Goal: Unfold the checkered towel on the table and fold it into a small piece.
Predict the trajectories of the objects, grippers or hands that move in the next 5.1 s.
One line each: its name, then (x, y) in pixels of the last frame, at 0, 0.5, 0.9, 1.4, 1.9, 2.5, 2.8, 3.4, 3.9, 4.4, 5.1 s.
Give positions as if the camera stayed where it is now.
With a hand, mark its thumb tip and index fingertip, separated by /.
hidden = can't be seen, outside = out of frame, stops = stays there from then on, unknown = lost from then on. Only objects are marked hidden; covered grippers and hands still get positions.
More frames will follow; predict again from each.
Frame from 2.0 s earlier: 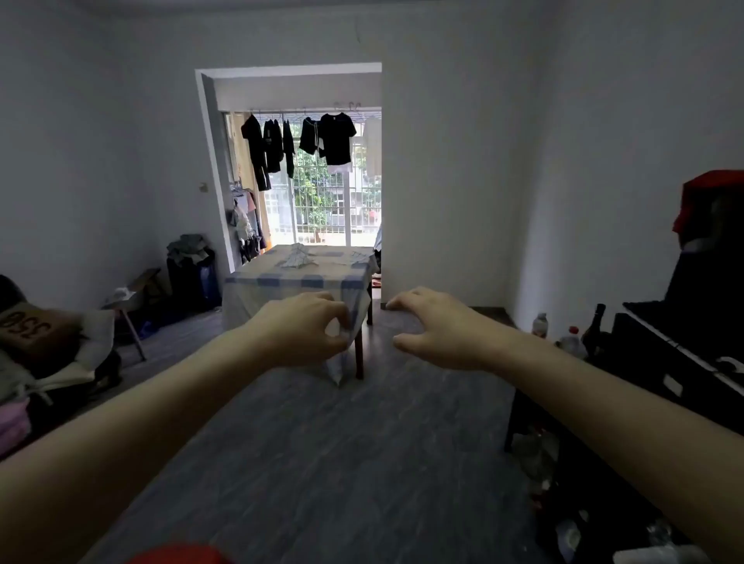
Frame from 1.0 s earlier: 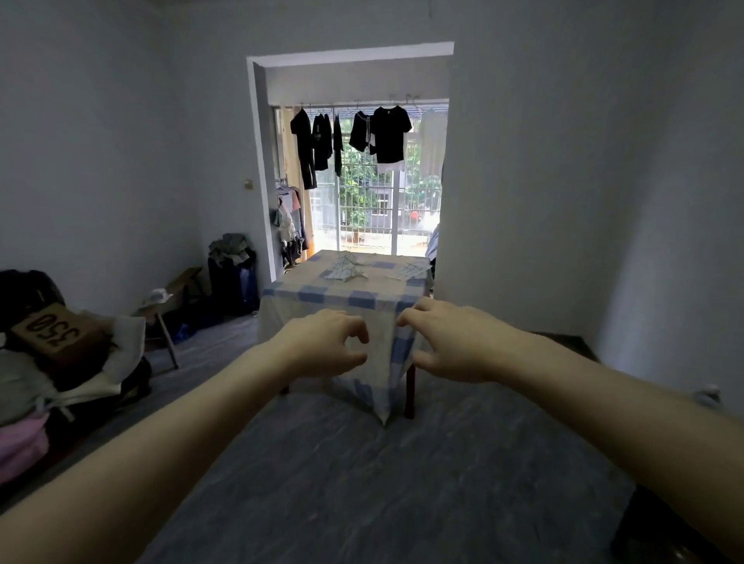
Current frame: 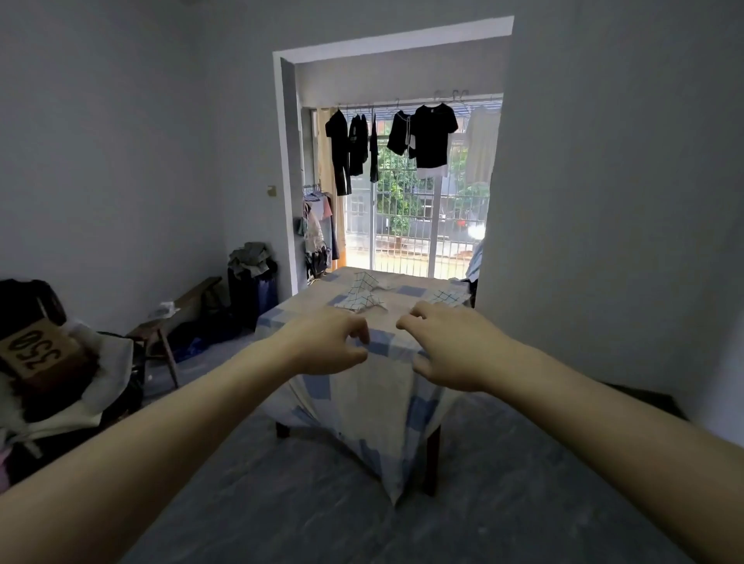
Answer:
white checkered towel: (360, 302) (360, 302) (360, 302) (360, 302) (360, 302) (360, 302) (360, 302) (360, 300) (368, 307) (377, 309) (372, 312)
left hand: (372, 348)/(375, 339) (347, 275)/(349, 275) (349, 266)/(350, 267) (366, 249)/(364, 249) (365, 258)/(363, 260) (349, 285)/(349, 288) (344, 305)/(345, 306) (353, 313)/(359, 308) (349, 322)/(354, 316) (347, 313)/(349, 314) (346, 310)/(349, 307)
right hand: (405, 353)/(394, 317) (357, 285)/(353, 266) (362, 264)/(358, 250) (389, 241)/(386, 234) (396, 260)/(394, 256) (370, 278)/(370, 278) (367, 288)/(365, 290) (373, 296)/(372, 294) (372, 310)/(376, 303) (388, 314)/(392, 311) (388, 315)/(390, 314)

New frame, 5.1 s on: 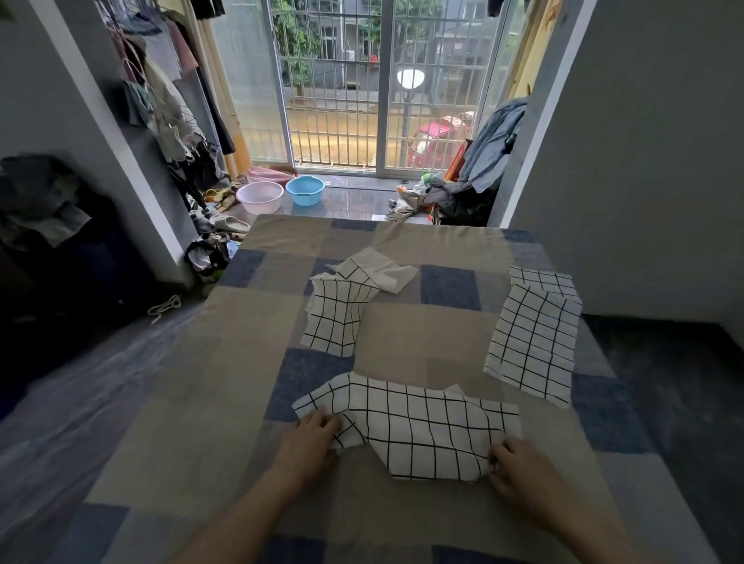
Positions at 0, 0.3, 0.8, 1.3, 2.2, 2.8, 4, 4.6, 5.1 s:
white checkered towel: (410, 424) (406, 424) (399, 428) (403, 464) (399, 473) (411, 338) (414, 457) stops
left hand: (337, 447)/(338, 419) (320, 430)/(327, 428) (277, 448)/(288, 442) (315, 467)/(330, 441) (325, 448)/(339, 421) (308, 267)/(311, 266) (319, 466)/(314, 471) (409, 448)/(419, 413) (407, 443)/(414, 410)
right hand: (486, 472)/(483, 455) (489, 463)/(487, 459) (500, 481)/(503, 472) (491, 474)/(490, 435) (474, 466)/(473, 453) (542, 310)/(545, 311) (587, 498)/(571, 493) (409, 435)/(411, 402) (423, 439)/(432, 407)

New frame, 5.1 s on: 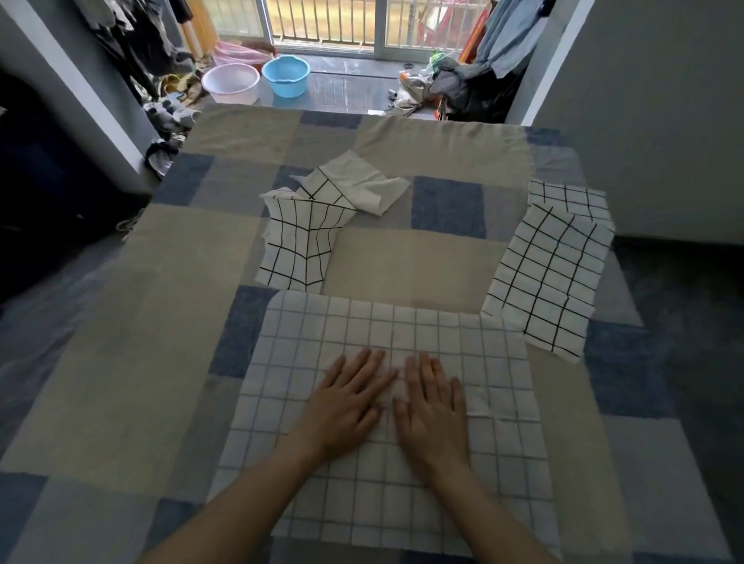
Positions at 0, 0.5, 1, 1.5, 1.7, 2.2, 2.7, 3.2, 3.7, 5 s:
left hand: (380, 402)/(390, 364) (347, 397)/(352, 355) (353, 405)/(353, 357) (303, 403)/(294, 365) (344, 419)/(334, 374) (318, 453)/(312, 410) (377, 464)/(378, 416) (284, 446)/(271, 405) (349, 375)/(356, 343) (280, 319)/(288, 286)
right hand: (399, 399)/(413, 360) (463, 402)/(480, 365) (458, 402)/(481, 363) (491, 436)/(501, 391) (455, 437)/(468, 388) (465, 459)/(469, 413) (422, 469)/(430, 415) (505, 454)/(514, 408) (428, 370)/(426, 336) (496, 338)/(494, 333)

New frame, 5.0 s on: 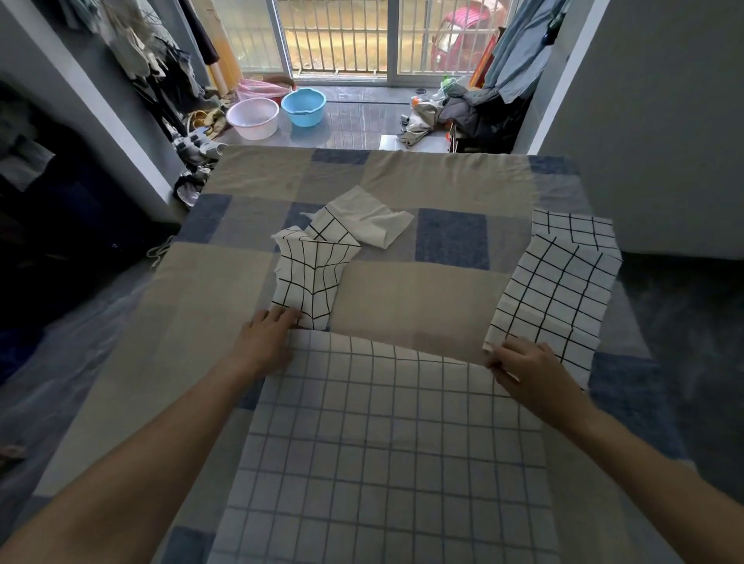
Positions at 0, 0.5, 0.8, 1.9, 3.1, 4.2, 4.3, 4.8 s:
white checkered towel: (392, 445) (395, 485) (394, 499) (384, 544) (379, 528) stops
left hand: (289, 352)/(297, 320) (262, 392)/(271, 390) (248, 482)/(262, 477) (316, 554)/(335, 528) (256, 455)/(258, 414) (329, 482)/(334, 435) stops
right hand: (496, 373)/(494, 368) (516, 426)/(519, 428) (518, 535)/(514, 530) outside/(467, 542) (379, 507)/(394, 455) (481, 497)/(505, 457) (533, 500)/(565, 472) (346, 499)/(357, 453)

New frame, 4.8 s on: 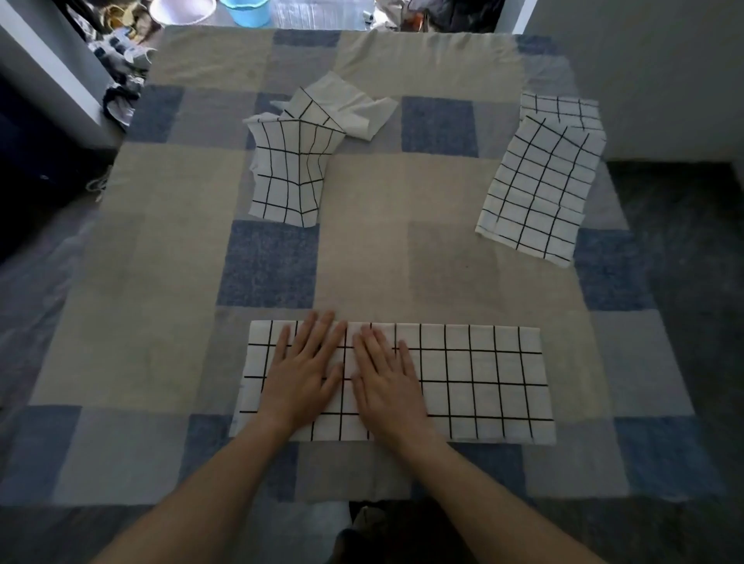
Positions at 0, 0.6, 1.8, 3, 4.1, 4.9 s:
white checkered towel: (394, 380) (394, 380) (402, 387) (390, 291) (444, 307) (437, 276)
left hand: (338, 361)/(337, 322) (339, 361)/(338, 320) (320, 363)/(264, 309) (418, 166)/(421, 165) (397, 392)/(413, 389) (369, 335)/(385, 307)
right hand: (357, 371)/(362, 333) (502, 355)/(520, 322) (499, 352)/(515, 328) (513, 200)/(519, 203) (502, 402)/(509, 396) (471, 264)/(470, 270)

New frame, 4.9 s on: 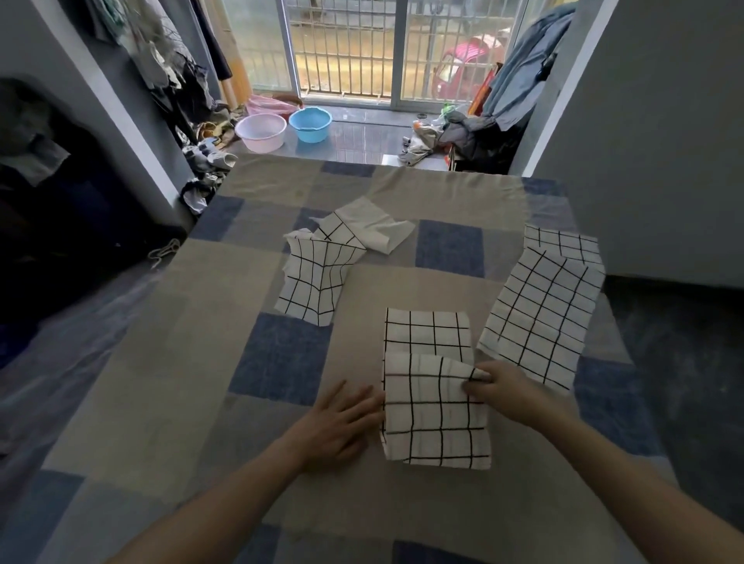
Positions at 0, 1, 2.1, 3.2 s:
white checkered towel: (432, 392) (429, 367) stops
left hand: (363, 442)/(382, 415) (360, 423)/(382, 386) (360, 421)/(380, 390) (407, 405)/(401, 372)
right hand: (465, 386)/(463, 391) (394, 355)/(405, 326) (392, 359)/(403, 325) (407, 355)/(409, 327)

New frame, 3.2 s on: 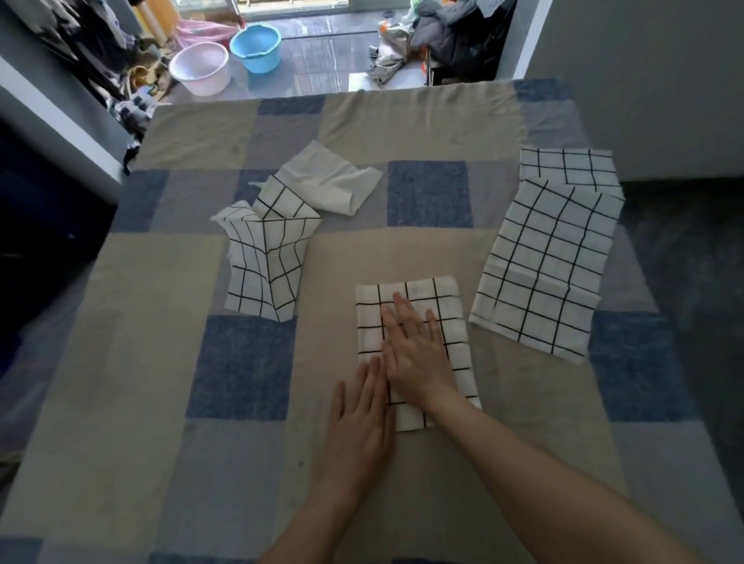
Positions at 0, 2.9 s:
left hand: (392, 404)/(383, 363) (401, 384)/(388, 340)
right hand: (387, 343)/(386, 307) (443, 372)/(447, 331)

